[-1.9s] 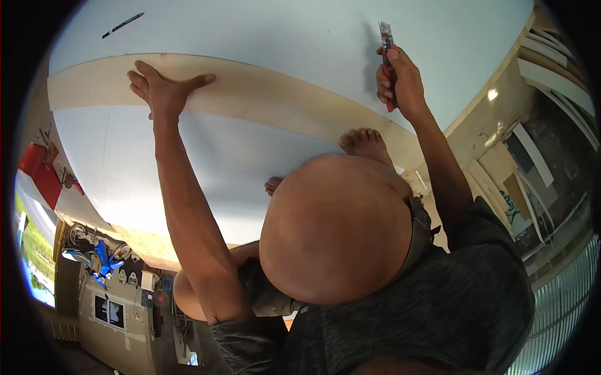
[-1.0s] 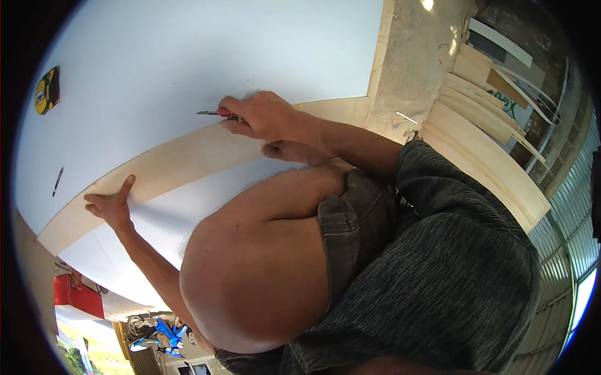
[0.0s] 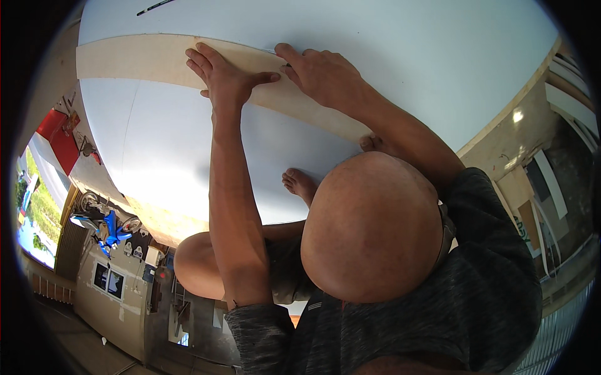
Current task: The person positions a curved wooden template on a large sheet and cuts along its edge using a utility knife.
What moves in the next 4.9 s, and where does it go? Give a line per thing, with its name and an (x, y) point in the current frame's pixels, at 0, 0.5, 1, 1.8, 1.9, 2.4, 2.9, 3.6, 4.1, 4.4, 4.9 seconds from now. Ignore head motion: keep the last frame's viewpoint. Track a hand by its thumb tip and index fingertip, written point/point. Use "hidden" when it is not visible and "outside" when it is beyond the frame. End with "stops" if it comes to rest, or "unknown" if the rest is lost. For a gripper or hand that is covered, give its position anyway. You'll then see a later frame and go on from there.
red utility knife: (285, 61) (286, 62) (307, 69) (329, 79) (331, 81) (346, 91) (361, 95) (334, 79) (322, 69) (323, 67) (328, 72)
right hand: (287, 71)/(288, 56) (288, 73)/(292, 62) (315, 80)/(317, 72) (329, 92)/(335, 80) (337, 96)/(341, 86) (350, 107)/(356, 92) (368, 123)/(372, 106) (335, 89)/(321, 62) (316, 84)/(299, 59) (315, 81)/(297, 59) (324, 84)/(304, 60)

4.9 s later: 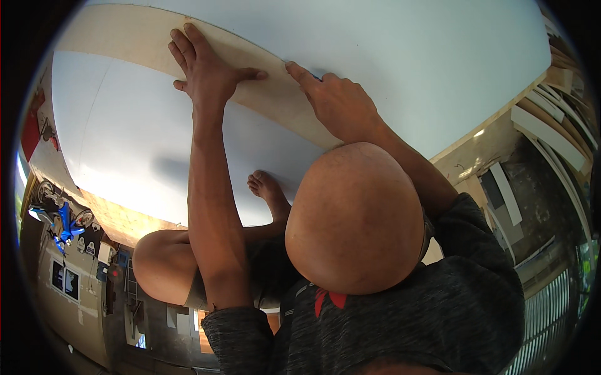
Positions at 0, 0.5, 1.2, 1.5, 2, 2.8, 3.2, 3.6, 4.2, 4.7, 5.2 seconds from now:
red utility knife: (315, 78) (331, 93) (352, 114) (366, 126) (354, 113) (310, 79) (328, 94) (336, 100) (302, 74) (339, 100) (310, 73)
left hand: (264, 74)/(188, 27) (262, 76)/(185, 28) (254, 75)/(180, 33) (251, 75)/(178, 34) (255, 76)/(180, 33) (261, 76)/(184, 30) (260, 76)/(183, 28) (257, 79)/(179, 32) unknown
right hand: (307, 89)/(291, 62) (328, 115)/(311, 77) (353, 150)/(338, 103) (352, 153)/(348, 117) (345, 134)/(336, 99) (307, 92)/(290, 66) (330, 134)/(311, 77) (342, 132)/(316, 90) (302, 89)/(282, 61) (335, 123)/(317, 83) (309, 87)/(288, 61)

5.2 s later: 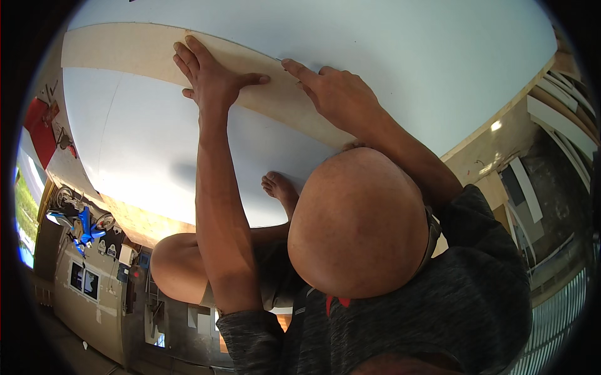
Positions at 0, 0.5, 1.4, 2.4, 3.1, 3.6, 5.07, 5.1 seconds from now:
red utility knife: (314, 74) (319, 84) (359, 111) (324, 84) (357, 107) (327, 85) stops
right hand: (314, 89)/(291, 64) (323, 99)/(296, 71) (363, 146)/(342, 101) (312, 95)/(300, 72) (346, 143)/(338, 93) (314, 96)/(302, 71) (324, 103)/(304, 73) (324, 103)/(303, 74)

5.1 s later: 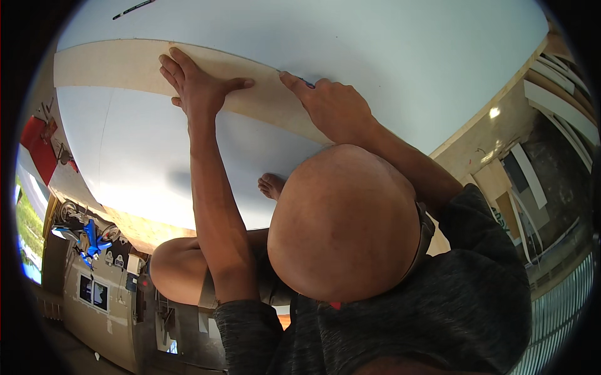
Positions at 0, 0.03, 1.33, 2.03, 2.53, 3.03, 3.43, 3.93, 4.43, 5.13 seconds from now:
red utility knife: (309, 85) (310, 86) (323, 90) (321, 90) (341, 104) (349, 111) (326, 93) (337, 101) (358, 114) (329, 96)
right hand: (311, 101)/(288, 74) (311, 102)/(288, 74) (328, 115)/(304, 81) (308, 101)/(295, 78) (344, 128)/(321, 95) (345, 137)/(330, 100) (316, 107)/(302, 81) (346, 136)/(316, 88) (346, 144)/(336, 100) (317, 108)/(310, 83)

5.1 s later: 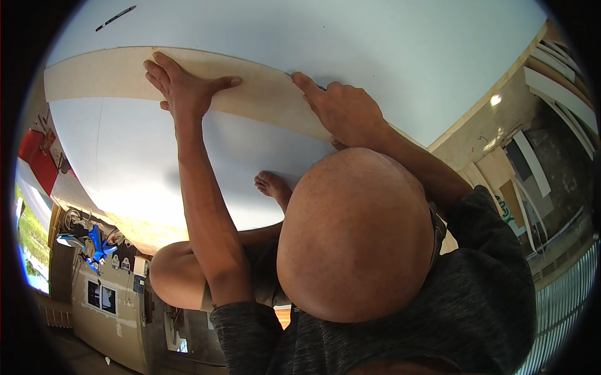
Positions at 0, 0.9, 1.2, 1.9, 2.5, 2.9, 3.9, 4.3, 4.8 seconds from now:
red utility knife: (321, 89) (368, 111) (315, 88) (316, 90) (337, 104) (335, 82) (447, 94) (446, 97) (435, 82)
right hand: (310, 102)/(301, 76) (353, 131)/(348, 97) (312, 99)/(313, 78) (316, 105)/(321, 89) (337, 116)/(340, 99) (328, 66)/(314, 75) (452, 86)/(442, 76) (450, 92)/(439, 79) (441, 78)/(426, 68)

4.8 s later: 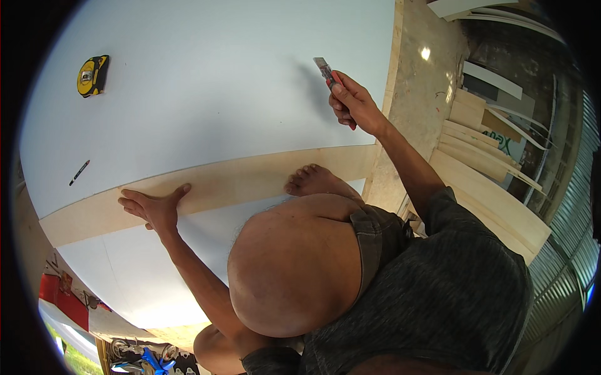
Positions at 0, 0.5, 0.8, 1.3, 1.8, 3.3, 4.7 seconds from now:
red utility knife: (334, 89) (332, 92) (333, 94) (333, 94) (331, 90) (395, 93) (408, 106)
right hand: (334, 83)/(321, 84) (332, 80)/(323, 91) (333, 82)/(323, 92) (333, 83)/(326, 93) (331, 81)/(321, 85) (396, 104)/(398, 100) (396, 101)/(394, 100)

